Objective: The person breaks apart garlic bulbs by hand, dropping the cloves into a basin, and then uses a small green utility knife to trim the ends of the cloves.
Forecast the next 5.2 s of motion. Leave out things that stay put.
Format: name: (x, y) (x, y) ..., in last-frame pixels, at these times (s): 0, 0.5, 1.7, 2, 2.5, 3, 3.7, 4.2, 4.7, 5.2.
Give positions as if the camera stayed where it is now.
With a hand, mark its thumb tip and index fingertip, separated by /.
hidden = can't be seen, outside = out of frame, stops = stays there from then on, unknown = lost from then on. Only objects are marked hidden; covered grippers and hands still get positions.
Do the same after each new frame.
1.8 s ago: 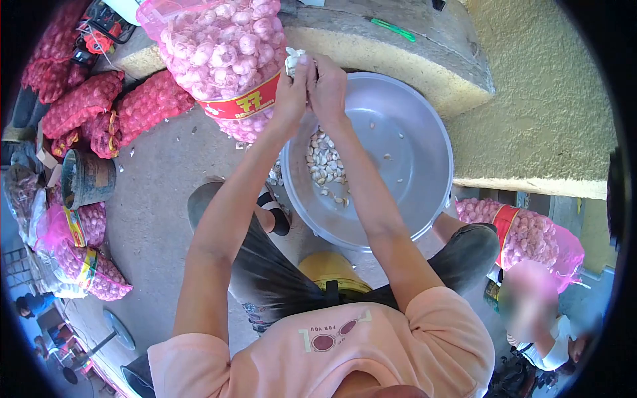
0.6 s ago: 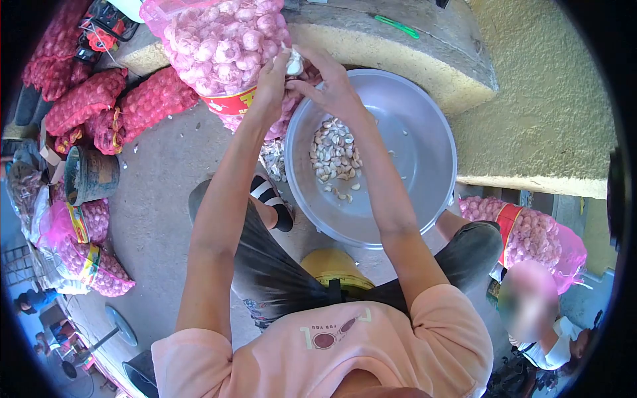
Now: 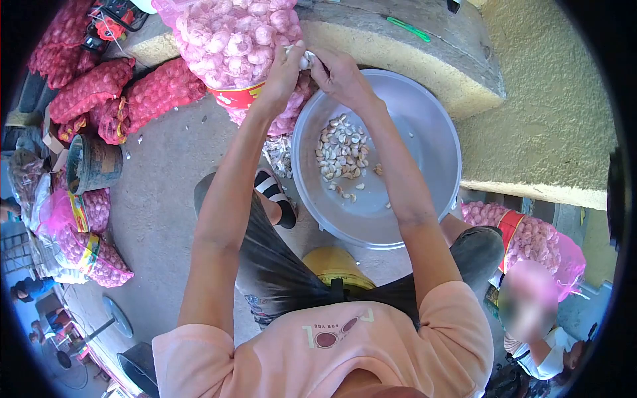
partly broken white garlic bulb: (304, 59) (308, 55) (322, 56) (323, 50) (321, 59) (322, 68) (309, 70) (314, 58) (317, 47) (320, 41)
left hand: (305, 43)/(311, 56) (304, 48)/(311, 52) (317, 38)/(325, 52) (318, 46)/(322, 54) (319, 60)/(322, 58) (329, 57)/(328, 63) (306, 45)/(312, 56) (317, 55)/(315, 52) (318, 54)/(316, 44) (320, 45)/(313, 49)
right hand: (313, 65)/(305, 54) (315, 49)/(311, 52) (334, 35)/(323, 51) (330, 36)/(322, 43) (317, 48)/(318, 53) (350, 52)/(334, 60) (342, 88)/(337, 92) (342, 112)/(334, 118) (327, 50)/(320, 55) (329, 38)/(317, 47)

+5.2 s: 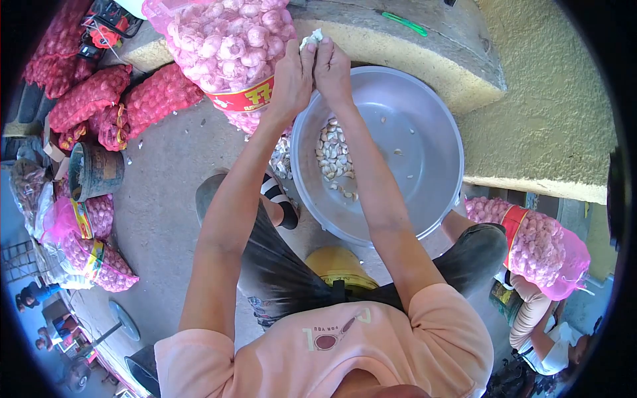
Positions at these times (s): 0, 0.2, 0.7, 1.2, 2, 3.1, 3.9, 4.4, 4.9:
partly broken white garlic bulb: (312, 41) (313, 43) (325, 53) (334, 59) (376, 67) (361, 77) (383, 78) (365, 80) (365, 77)
left hand: (311, 44)/(305, 49) (313, 46)/(309, 55) (313, 44)/(322, 57) (329, 60)/(336, 64) (350, 85)/(342, 73) (360, 73)/(355, 85) (363, 87)/(358, 79) (352, 91)/(347, 82) (355, 85)/(351, 76)
right hand: (321, 37)/(310, 46) (325, 41)/(306, 53) (336, 45)/(316, 61) (350, 44)/(329, 55) (395, 57)/(370, 68) (372, 66)/(360, 88) (380, 74)/(366, 85) (361, 76)/(364, 81) (362, 75)/(358, 80)

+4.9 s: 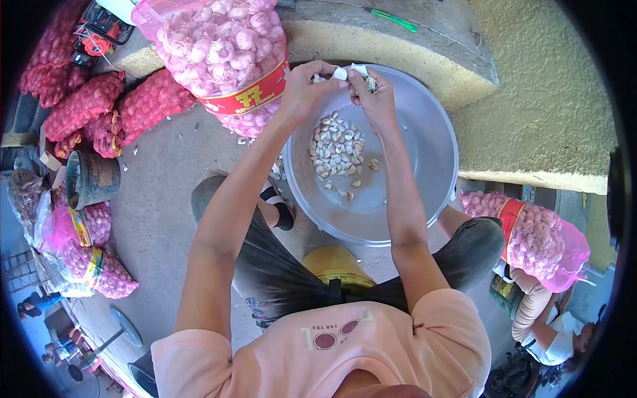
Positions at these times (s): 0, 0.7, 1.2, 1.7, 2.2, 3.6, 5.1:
partly broken white garlic bulb: (353, 76) (310, 67) (302, 60) (325, 65) (329, 69) (342, 80) (305, 60)
left hand: (343, 84)/(339, 75) (320, 77)/(313, 65) (315, 66)/(306, 55) (323, 68)/(320, 73) (334, 73)/(326, 85) (337, 81)/(333, 87) (310, 66)/(308, 58)
right hand: (350, 73)/(346, 78) (329, 59)/(326, 62) (316, 48)/(303, 54) (331, 54)/(326, 66) (332, 63)/(334, 71) (344, 83)/(345, 81) (315, 55)/(310, 57)

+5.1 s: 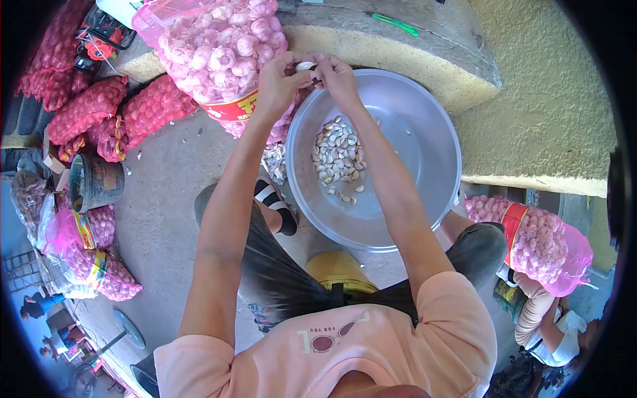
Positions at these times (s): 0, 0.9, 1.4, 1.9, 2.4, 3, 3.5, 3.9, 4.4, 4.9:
whole white garlic bulb: hidden hidden hidden hidden hidden outside (271, 44) (270, 68) (221, 79) (223, 58)
left hand: (311, 73)/(309, 65) (307, 75)/(297, 60) (308, 77)/(301, 61) (313, 89)/(298, 66) outside (211, 4)/outside (244, 23)/(285, 26) (271, 52)/(276, 47) (220, 61)/(225, 64) (204, 50)/(212, 48)
right hand: (316, 61)/(311, 63) (320, 72)/(315, 67) (318, 75)/(316, 71) (331, 136)/(343, 136) (344, 186)/(346, 184) (349, 190)/(352, 184) (306, 70)/(313, 49) (293, 65)/(286, 53) (225, 48)/(216, 45) (307, 58)/(303, 56)

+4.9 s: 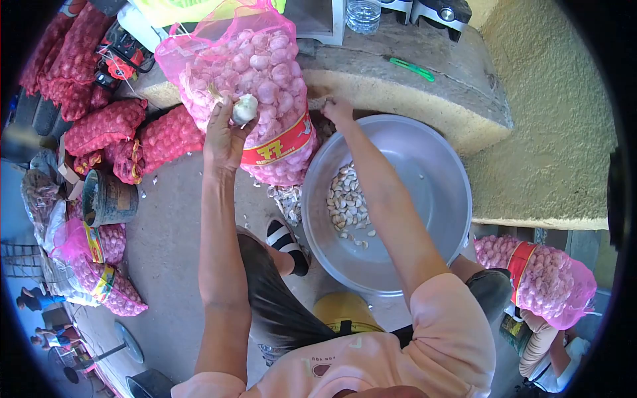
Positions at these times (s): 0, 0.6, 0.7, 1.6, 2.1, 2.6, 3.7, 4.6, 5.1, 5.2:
whole white garlic bulb: (245, 108) (283, 121) (290, 120) (351, 137) (338, 132) (333, 129) (328, 125) (329, 122) (319, 145) (319, 150)
green utility knife: (413, 69) (413, 71) (414, 71) (381, 157) (358, 152) (345, 144) (338, 133) (352, 145) (335, 148) (334, 154)
left hand: (225, 99)/(234, 96) (273, 99)/(282, 102) (286, 100)/(293, 100) (365, 143)/(358, 117) (307, 108)/(351, 113) (312, 105)/(343, 111) (306, 106)/(332, 111) (310, 107)/(333, 114) (289, 193)/(288, 187) (290, 193)/(288, 184)
right hand: (325, 102)/(322, 99) (417, 78)/(420, 67) (418, 79)/(421, 71) (379, 158)/(367, 129) (363, 156)/(355, 122) (341, 153)/(337, 129) (345, 139)/(341, 111) (352, 124)/(339, 115) (336, 146)/(326, 134) (336, 153)/(327, 138)

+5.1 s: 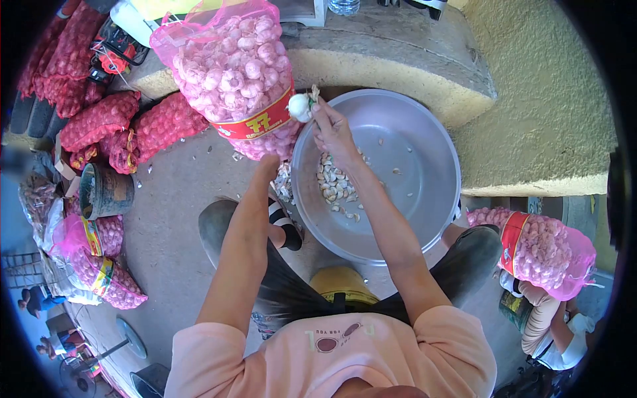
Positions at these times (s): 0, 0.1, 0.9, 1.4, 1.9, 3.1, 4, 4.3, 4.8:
whole white garlic bulb: (301, 107) (301, 113) (292, 111) (296, 102) (295, 101) (279, 95) (293, 99) (286, 99) (280, 91)
green utility knife: (315, 106) (314, 113) (306, 114) (310, 103) (344, 114) (322, 108) (317, 85) (318, 88) (314, 89)
left hand: (280, 169)/(279, 163) (281, 169)/(278, 160) (289, 94)/(297, 100) (293, 84)/(297, 90) (279, 84)/(303, 89) (267, 79)/(278, 82) (290, 79)/(301, 84) (280, 79)/(290, 83) (263, 77)/(277, 79)
right hand: (316, 107)/(307, 98) (317, 113)/(309, 102) (311, 112)/(302, 102) (315, 100)/(306, 90) (345, 82)/(343, 103) (304, 96)/(302, 101) (300, 75)/(295, 88) (301, 84)/(298, 96) (302, 87)/(303, 91)

